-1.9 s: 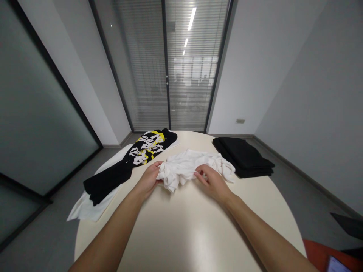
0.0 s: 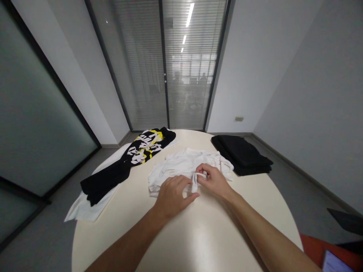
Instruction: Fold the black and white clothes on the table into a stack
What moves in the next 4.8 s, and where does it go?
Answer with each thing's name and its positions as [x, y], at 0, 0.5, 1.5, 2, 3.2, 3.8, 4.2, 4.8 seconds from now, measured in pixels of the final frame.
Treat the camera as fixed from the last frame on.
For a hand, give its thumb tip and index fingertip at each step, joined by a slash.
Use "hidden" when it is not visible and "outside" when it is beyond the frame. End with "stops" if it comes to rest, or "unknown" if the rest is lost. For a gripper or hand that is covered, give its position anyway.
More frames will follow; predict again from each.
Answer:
left hand: [196, 194]/[192, 186] [185, 179]/[185, 177] [186, 180]/[190, 176] [181, 177]/[180, 170] [173, 180]/[174, 181] [181, 174]/[176, 170] [185, 185]/[183, 177] [188, 186]/[186, 185]
right hand: [199, 177]/[197, 176] [192, 184]/[187, 175] [192, 184]/[191, 174] [202, 165]/[201, 168] [214, 157]/[214, 156] [186, 187]/[186, 179] [188, 180]/[188, 181] [190, 177]/[190, 182]

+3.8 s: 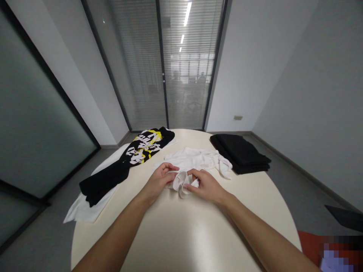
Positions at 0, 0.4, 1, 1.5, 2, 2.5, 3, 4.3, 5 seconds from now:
white T-shirt: [190, 165] [190, 164] [189, 165] [186, 168] [186, 164] [187, 162] [192, 188] [189, 216] [189, 215]
left hand: [179, 174]/[174, 169] [183, 184]/[181, 176] [186, 185]/[185, 184] [171, 167]/[169, 168] [142, 152]/[140, 155] [139, 151]/[139, 154] [139, 175]/[140, 181] [164, 177]/[164, 173] [154, 167]/[151, 167]
right hand: [184, 186]/[184, 178] [186, 179]/[187, 180] [188, 176]/[189, 181] [202, 171]/[196, 170] [228, 149]/[228, 148] [237, 146]/[238, 144] [263, 169]/[256, 167] [210, 168]/[208, 164] [214, 167]/[216, 166]

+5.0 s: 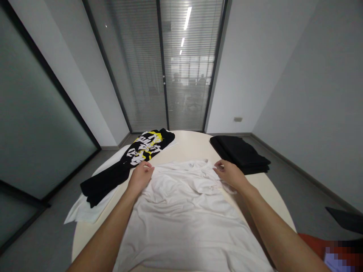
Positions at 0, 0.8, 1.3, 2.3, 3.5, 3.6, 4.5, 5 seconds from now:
white T-shirt: [189, 216] [187, 212] [185, 213] [185, 212] [186, 205] [187, 206] [184, 196] [184, 200]
right hand: [214, 168]/[216, 168] [227, 154]/[229, 152] [225, 153]/[227, 153] [221, 153]/[223, 154] [218, 158]/[218, 158] [220, 164]/[222, 167] [223, 151]/[224, 147] [234, 142]/[236, 142]

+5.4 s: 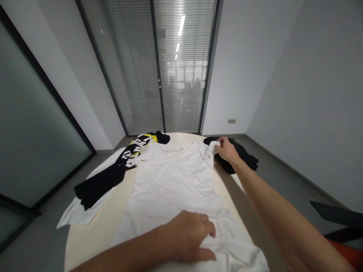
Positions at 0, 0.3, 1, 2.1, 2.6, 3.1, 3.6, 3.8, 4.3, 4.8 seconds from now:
white T-shirt: [177, 198] [177, 200] [177, 200] [179, 199] [180, 200] [179, 198] [181, 210] [180, 205] [180, 208] [180, 205]
left hand: [217, 262]/[215, 236] [213, 270]/[214, 250] outside unknown
right hand: [217, 146]/[218, 141] [219, 148]/[214, 144] [219, 150]/[214, 148] [217, 147]/[214, 140] [219, 144]/[216, 134] [218, 149]/[221, 144] [203, 152]/[202, 147] [197, 147]/[197, 143] [197, 156]/[195, 155] [194, 158]/[192, 158]

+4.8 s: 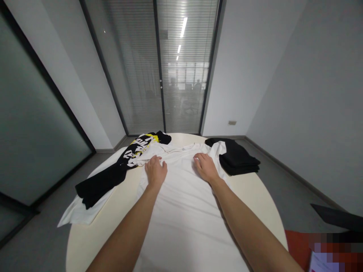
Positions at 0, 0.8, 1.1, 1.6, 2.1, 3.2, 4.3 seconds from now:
white T-shirt: [183, 206] [184, 213] [181, 209] [182, 196] [179, 192] [182, 191] hidden
left hand: [163, 162]/[162, 158] [164, 177]/[158, 168] [160, 168]/[154, 163] [166, 167]/[164, 161] [165, 166]/[164, 160] [165, 167]/[163, 160] [169, 167]/[164, 160]
right hand: [196, 159]/[194, 159] [201, 165]/[199, 164] [196, 165]/[197, 164] [175, 157]/[174, 158] [173, 150]/[175, 141] [183, 144]/[182, 142] unknown

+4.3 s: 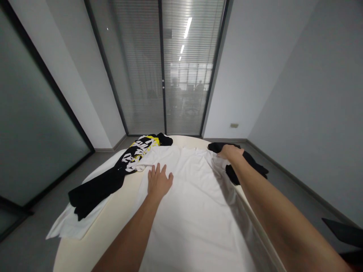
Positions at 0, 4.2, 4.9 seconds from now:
left hand: [170, 174]/[165, 165] [171, 175]/[165, 166] [199, 185]/[195, 172]

